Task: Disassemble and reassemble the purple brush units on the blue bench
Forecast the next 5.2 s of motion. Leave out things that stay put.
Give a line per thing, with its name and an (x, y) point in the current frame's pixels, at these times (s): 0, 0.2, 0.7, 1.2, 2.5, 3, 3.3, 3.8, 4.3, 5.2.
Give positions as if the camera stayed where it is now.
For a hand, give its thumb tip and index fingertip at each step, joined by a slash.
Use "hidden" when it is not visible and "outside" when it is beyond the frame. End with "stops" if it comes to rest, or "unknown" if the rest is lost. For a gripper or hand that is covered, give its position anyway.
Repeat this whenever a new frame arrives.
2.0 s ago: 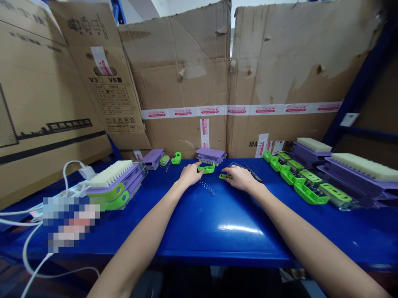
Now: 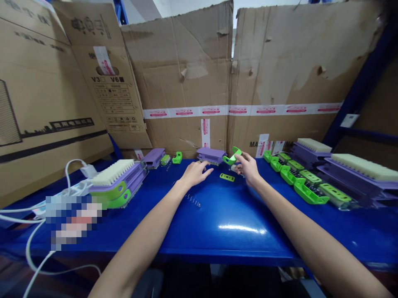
green plastic end cap: (234, 156) (234, 156) (220, 162) (186, 160) hidden (172, 166) stops
small green slotted plate: (227, 177) (227, 177) (227, 177) (227, 177) (227, 177) (227, 177) (227, 177) (225, 176) (213, 172) (212, 169)
white roller in clear cover: (236, 169) (236, 169) hidden hidden (235, 168) (215, 174) (211, 173) (209, 173) (213, 177) (212, 172)
left hand: (212, 170)/(211, 166) (210, 169)/(209, 166) (216, 171)/(215, 160) (184, 168)/(183, 166) (183, 165)/(178, 159) (213, 176)/(215, 166) (207, 175)/(207, 169) (205, 175)/(205, 168) (214, 180)/(217, 165) (211, 171)/(214, 162)
right hand: (234, 155)/(236, 152) (237, 154)/(239, 150) (222, 166)/(227, 151) (221, 167)/(222, 155) (238, 170)/(235, 160) (218, 177)/(215, 160) (225, 169)/(222, 158) (229, 177)/(224, 171) (220, 174)/(215, 174) (215, 174)/(211, 170)

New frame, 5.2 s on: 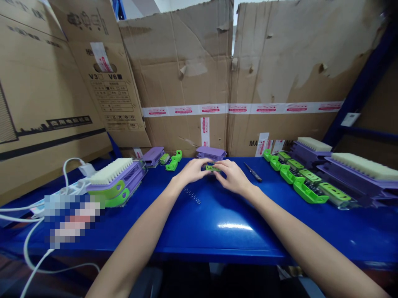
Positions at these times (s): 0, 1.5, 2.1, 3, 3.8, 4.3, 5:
metal coil spring: (192, 195) (194, 181) (198, 179) (199, 178) (193, 176) hidden hidden
small green slotted plate: (211, 168) hidden hidden hidden (161, 162) stops
white roller in clear cover: (211, 171) hidden hidden hidden (161, 166) stops
left hand: (210, 170)/(214, 161) (163, 166)/(158, 162) (164, 164)/(160, 163) (162, 164)/(160, 162) (198, 175)/(193, 176) (167, 161)/(163, 160) (167, 158)/(162, 158)
right hand: (214, 173)/(210, 169) (203, 195)/(197, 189) (209, 189)/(204, 179) (212, 187)/(205, 178) (210, 184)/(204, 176) stops

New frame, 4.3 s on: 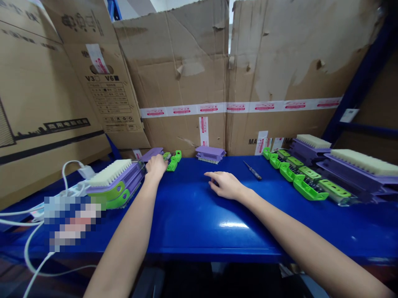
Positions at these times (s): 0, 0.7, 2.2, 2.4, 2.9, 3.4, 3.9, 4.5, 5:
purple brush body: (210, 154) (210, 154) (210, 154) (210, 154) (210, 154) (213, 156) (209, 166) (209, 170) (205, 173)
left hand: (167, 161)/(162, 161) (166, 159)/(161, 158) (175, 153)/(168, 151) (174, 153)/(168, 152) (206, 151)/(201, 144) (213, 163)/(211, 149) (214, 158)/(210, 163) (213, 157)/(210, 160) (218, 172)/(210, 162)
right hand: (211, 183)/(204, 175) (211, 183)/(205, 175) (211, 184)/(204, 176) (211, 184)/(204, 176) (211, 184)/(204, 176) (218, 175)/(213, 169) (225, 166)/(222, 157) (216, 170)/(221, 158) (221, 163)/(222, 158)

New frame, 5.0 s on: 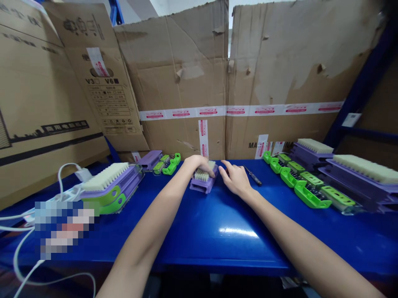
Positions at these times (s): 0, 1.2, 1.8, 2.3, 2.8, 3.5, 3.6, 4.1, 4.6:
purple brush body: (203, 178) (154, 149) (153, 151) (147, 152) stops
purple brush with green end cap: (110, 185) (110, 185) (110, 185) (110, 185) (157, 177) (204, 170) (204, 171) (200, 170) (200, 170)
small dark screwdriver: (254, 177) (254, 177) (254, 177) (254, 177) (254, 177) (254, 177) (254, 177) (254, 177) (245, 171)
left hand: (217, 177)/(209, 165) (165, 146)/(147, 144) (161, 150)/(146, 147) unknown
right hand: (220, 168)/(221, 162) (221, 169)/(222, 163) (221, 170)/(222, 163) (220, 179)/(221, 169) (221, 179)/(221, 169) (222, 177)/(217, 154) (223, 177)/(217, 155) (220, 176)/(226, 156) (236, 165)/(240, 159)

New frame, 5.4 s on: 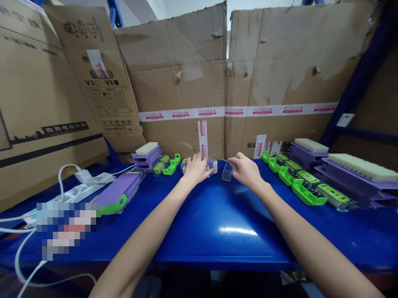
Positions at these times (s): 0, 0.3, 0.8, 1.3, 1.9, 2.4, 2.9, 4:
white roller with green plate: (215, 167) (215, 167) (215, 168) (216, 166) (216, 166) (216, 163) (230, 157) hidden
small dark screwdriver: (229, 161) (225, 165) (225, 167) (224, 169) hidden hidden hidden hidden
left hand: (213, 169)/(208, 159) (216, 164)/(214, 159) (216, 164)/(217, 160) (216, 164)/(216, 159) (218, 163)/(215, 161) (219, 161)/(215, 159) (234, 158)/(230, 155) (229, 197)/(228, 188)
right hand: (231, 163)/(227, 161) (230, 166)/(225, 165) (229, 168)/(224, 168) (227, 173)/(224, 171) (238, 170)/(235, 162) (242, 175)/(240, 166) stops

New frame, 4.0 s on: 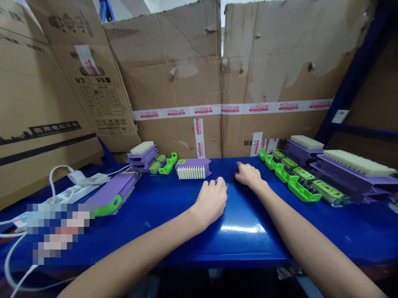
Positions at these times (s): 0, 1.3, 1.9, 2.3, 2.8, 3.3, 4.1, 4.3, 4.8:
purple brush with green end cap: (193, 169) (193, 169) (193, 169) (198, 166) (208, 169) (208, 169) (210, 168) stops
left hand: (225, 196)/(224, 187) (151, 181)/(150, 179) (190, 167)/(181, 158) (210, 171)/(199, 159) (218, 176)/(211, 160) (219, 177)/(213, 161) (203, 164)/(199, 156) (203, 165)/(200, 157) (206, 178)/(205, 158)
right hand: (238, 174)/(237, 165) (240, 173)/(238, 166) (243, 172)/(240, 167) (242, 169)/(240, 165) (220, 163)/(222, 155) (220, 162)/(223, 158) (219, 165)/(223, 158) (218, 167)/(224, 156) (218, 177)/(219, 155)

